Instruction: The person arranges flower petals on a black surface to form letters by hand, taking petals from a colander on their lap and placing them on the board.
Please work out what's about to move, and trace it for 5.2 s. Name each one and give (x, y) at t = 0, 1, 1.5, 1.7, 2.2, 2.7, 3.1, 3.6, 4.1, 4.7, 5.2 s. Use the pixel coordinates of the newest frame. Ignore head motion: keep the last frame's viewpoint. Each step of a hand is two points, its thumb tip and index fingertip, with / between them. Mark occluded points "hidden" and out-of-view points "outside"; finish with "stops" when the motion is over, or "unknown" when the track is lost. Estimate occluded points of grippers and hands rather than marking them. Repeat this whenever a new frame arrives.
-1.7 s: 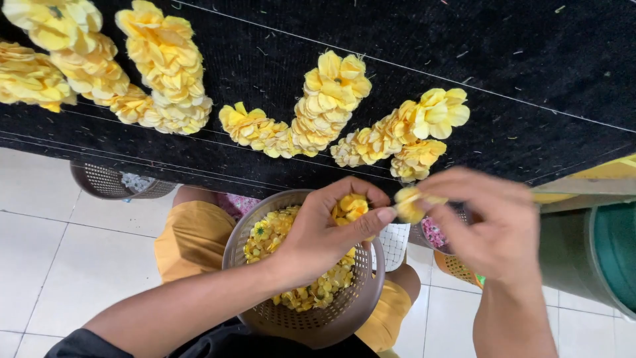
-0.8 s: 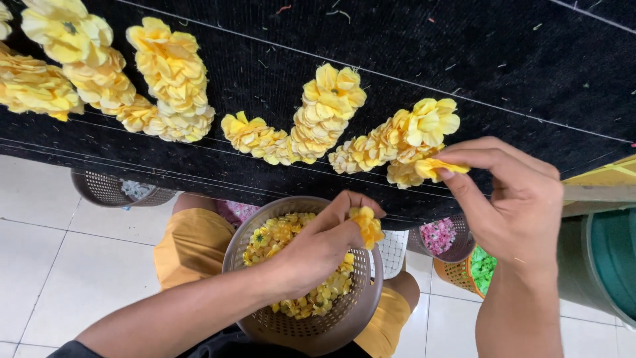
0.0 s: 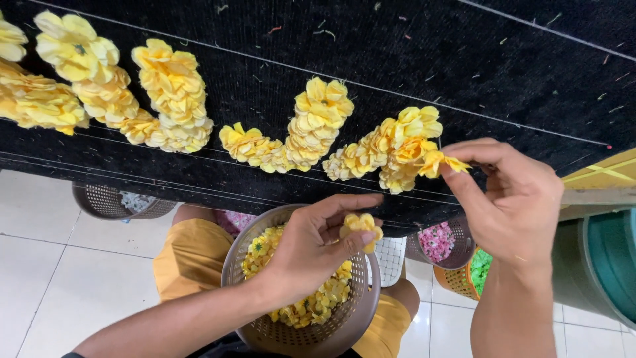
yellow fabric flower: (438, 162) (427, 128) stops
yellow fabric flower: (361, 231) (379, 241) (379, 189) (388, 176) hidden hidden hidden hidden hidden hidden hidden
pale yellow fabric flower: hidden hidden hidden hidden (333, 263) (371, 241) (427, 203) (431, 188) (431, 188) hidden hidden
pale yellow fabric flower: hidden hidden hidden hidden hidden hidden (362, 259) (396, 245) (444, 197) (443, 185) hidden
yellow fabric flower: hidden hidden hidden hidden hidden hidden (341, 235) (360, 233) (388, 235) (415, 237) (442, 175)
pale yellow fabric flower: hidden hidden hidden hidden hidden hidden hidden hidden (378, 258) (382, 250) (389, 235)
left hand: (373, 238)/(379, 199) (370, 247)/(371, 219) (301, 314)/(321, 295) (321, 311)/(335, 307) (339, 281)/(335, 272) (323, 265)/(329, 261) (369, 255)/(368, 249) (388, 251)/(388, 247) (382, 240)/(398, 223) (413, 257)/(409, 231) (406, 233)/(411, 222)
right hand: (445, 162)/(449, 156) (371, 250)/(377, 236) (385, 189)/(389, 184) (382, 168)/(406, 184) (344, 269)/(343, 257) (373, 246)/(367, 238) (425, 204)/(429, 199) (421, 204)/(433, 215) (441, 198)/(441, 195) (425, 237)/(424, 234) (443, 173)/(464, 190)

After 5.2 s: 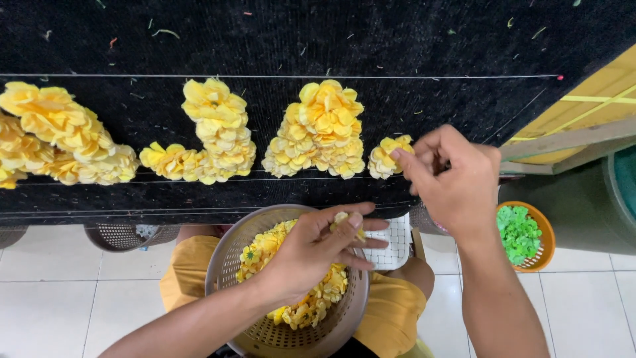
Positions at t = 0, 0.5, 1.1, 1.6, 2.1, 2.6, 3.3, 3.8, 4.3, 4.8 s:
pale yellow fabric flower: (347, 225) (410, 168) (402, 149) (402, 149) (402, 149) (402, 149) (402, 149) hidden hidden hidden
yellow fabric flower: hidden hidden hidden hidden (322, 266) (340, 237) (411, 175) (405, 145) hidden hidden
yellow fabric flower: hidden hidden hidden hidden hidden (323, 257) (330, 254) (355, 252) (412, 154) (411, 132)
handful of yellow flowers: hidden hidden hidden (296, 279) (287, 253) (295, 259) (313, 248) (327, 237) (331, 243) (321, 237)
left hand: (359, 220)/(376, 206) (357, 257)/(364, 253) (273, 318)/(287, 291) (300, 289)/(303, 287) (303, 267)/(303, 262) (314, 273)/(311, 269) (337, 255)/(348, 248) (357, 256)/(355, 231) (360, 252)/(348, 242) (339, 221)/(333, 219)
right hand: (396, 148)/(421, 162) (403, 169)/(403, 163) (328, 276)/(328, 260) (313, 288)/(317, 275) (333, 260)/(344, 274) (340, 247)/(336, 250) (419, 171)/(414, 164) (395, 192)/(410, 199) (413, 157)/(421, 150) (377, 254)/(384, 209)

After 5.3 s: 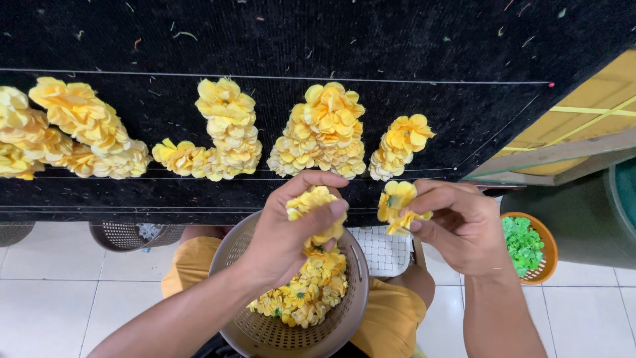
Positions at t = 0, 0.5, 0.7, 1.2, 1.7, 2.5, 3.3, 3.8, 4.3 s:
handful of yellow flowers: (316, 213) (336, 209) (336, 226) (347, 230) (343, 224) (347, 230) (337, 231) (348, 230) (362, 231)
yellow fabric flower: (400, 207) (430, 142) (418, 133) (411, 127) hidden hidden hidden hidden hidden
pale yellow fabric flower: hidden (360, 192) (372, 208) (417, 199) (418, 114) hidden hidden hidden hidden
pale yellow fabric flower: hidden hidden hidden hidden (378, 228) (425, 108) (425, 103) stops
yellow fabric flower: hidden hidden hidden hidden hidden hidden (432, 235) (437, 175) (434, 163)
yellow fabric flower: hidden hidden hidden hidden hidden hidden (358, 233) (382, 241) (394, 252)
left hand: (342, 210)/(344, 188) (355, 215)/(354, 186) (360, 218)/(364, 213) (373, 226)/(378, 220) (376, 229)/(377, 218) (368, 227)/(365, 223) (371, 250)/(363, 216) (384, 244)/(381, 233) (396, 244)/(391, 235)
right hand: (405, 223)/(407, 216) (433, 145)/(436, 139) (420, 138)/(423, 128) (419, 196)/(422, 192) (414, 110)/(429, 119) (419, 113)/(432, 111) (433, 231)/(433, 222) (434, 180)/(438, 169) (396, 249)/(403, 246)

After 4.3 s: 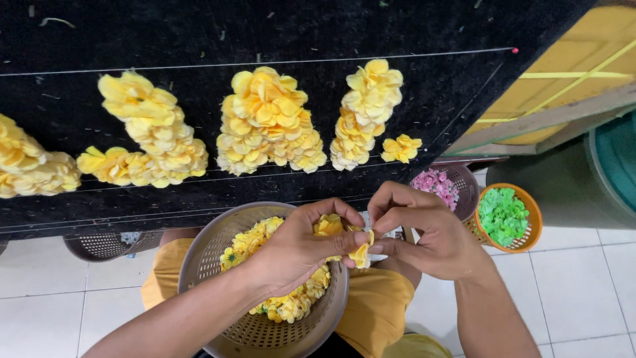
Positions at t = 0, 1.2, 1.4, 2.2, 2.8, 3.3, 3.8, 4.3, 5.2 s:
brown plastic colander of yellow flowers: (263, 285) (263, 285) (263, 285) (263, 285) (263, 285) (263, 285) (266, 255) (269, 256) (280, 271)
handful of yellow flowers: (330, 228) (346, 222) (354, 228) hidden hidden hidden hidden hidden hidden
yellow fabric flower: (362, 249) (404, 149) hidden hidden hidden hidden hidden hidden hidden
yellow fabric flower: hidden (426, 157) (414, 146) (412, 140) hidden hidden hidden hidden hidden
yellow fabric flower: hidden hidden (367, 233) (432, 156) (418, 130) hidden hidden hidden hidden
yellow fabric flower: hidden hidden hidden (373, 207) (418, 164) (432, 122) stops
left hand: (366, 239)/(361, 230) (347, 241)/(361, 208) (356, 227)/(366, 220) (373, 215)/(372, 187) (380, 213)/(385, 204) (260, 276)/(302, 264) unknown
right hand: (365, 245)/(372, 242) (420, 158)/(423, 150) (416, 145)/(419, 135) (428, 158)/(426, 150) (424, 172)/(426, 169) (410, 173)/(432, 171) (251, 251)/(261, 250) (245, 240)/(253, 232) (284, 260)/(280, 261)

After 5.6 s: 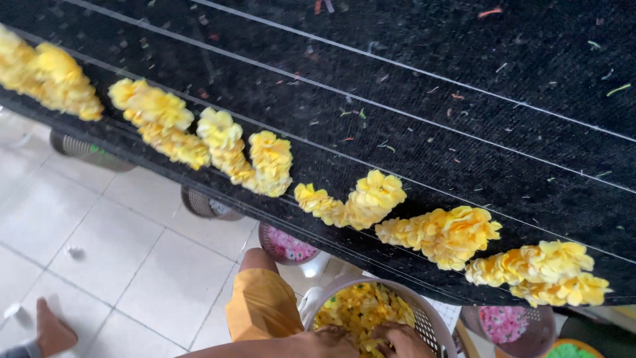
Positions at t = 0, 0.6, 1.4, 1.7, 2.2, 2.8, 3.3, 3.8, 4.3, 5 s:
brown plastic colander of yellow flowers: (376, 330) outside stops
pale yellow fabric flower: hidden (472, 332) outside (597, 310) (601, 288) hidden hidden hidden hidden hidden
pale yellow fabric flower: hidden (406, 331) (490, 325) (497, 329) (567, 344) (604, 261) (619, 283) stops
yellow fabric flower: hidden hidden hidden hidden outside outside outside (534, 313) (528, 292) hidden
yellow fabric flower: hidden hidden hidden hidden hidden (480, 325) (478, 327) (483, 339) (494, 340) (521, 273)
left hand: (331, 357)/(344, 347) (418, 344)/(424, 339) (523, 351)/(525, 326) (513, 342)/(529, 345) outside outside outside/(518, 356) (491, 357)/(503, 338) outside/(498, 357) outside/(398, 352)
right hand: (379, 348)/(371, 340) (474, 333)/(468, 331) (576, 349)/outside (593, 299)/(592, 292) (583, 354)/(582, 352) (602, 264)/(628, 287) outside/(534, 357) (545, 318)/(544, 307) (527, 300)/(550, 318) (529, 301)/(545, 316)

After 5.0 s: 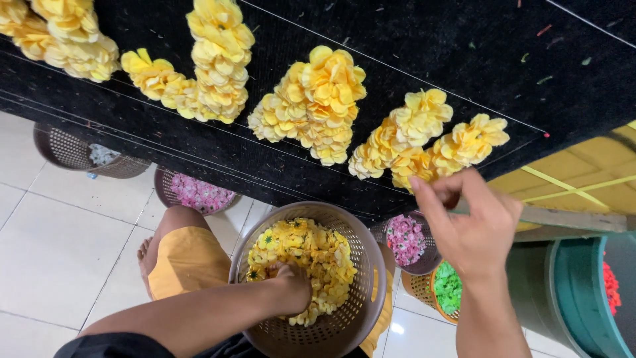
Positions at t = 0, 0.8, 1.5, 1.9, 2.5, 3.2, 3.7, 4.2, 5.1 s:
yellow fabric flower: hidden (360, 249) (414, 166) (419, 166) hidden hidden hidden hidden hidden
yellow fabric flower: hidden hidden (373, 270) (377, 248) (438, 162) (428, 145) stops
yellow fabric flower: hidden hidden hidden hidden (362, 253) (416, 243) (448, 204) (456, 193) (456, 193)
yellow fabric flower: hidden hidden hidden hidden hidden hidden (383, 249) (412, 263) (456, 183)
yellow fabric flower: hidden hidden hidden hidden (332, 228) (340, 239) (356, 243) (379, 246) (412, 241)
left hand: (281, 303)/(309, 276) (337, 261)/(331, 258) (360, 264)/(357, 256) (359, 237)/(354, 238) (365, 239)/(361, 234) (377, 249)/(377, 246) (381, 249)/(395, 247) (417, 252)/(413, 253) (404, 247)/(409, 244)
right hand: (411, 182)/(426, 196) (360, 250)/(365, 262) (419, 167)/(426, 165) (389, 277)/(385, 240) (444, 172)/(452, 161) (414, 242)/(413, 240) (447, 204)/(449, 196) (417, 261)/(420, 249) (454, 187)/(469, 197)

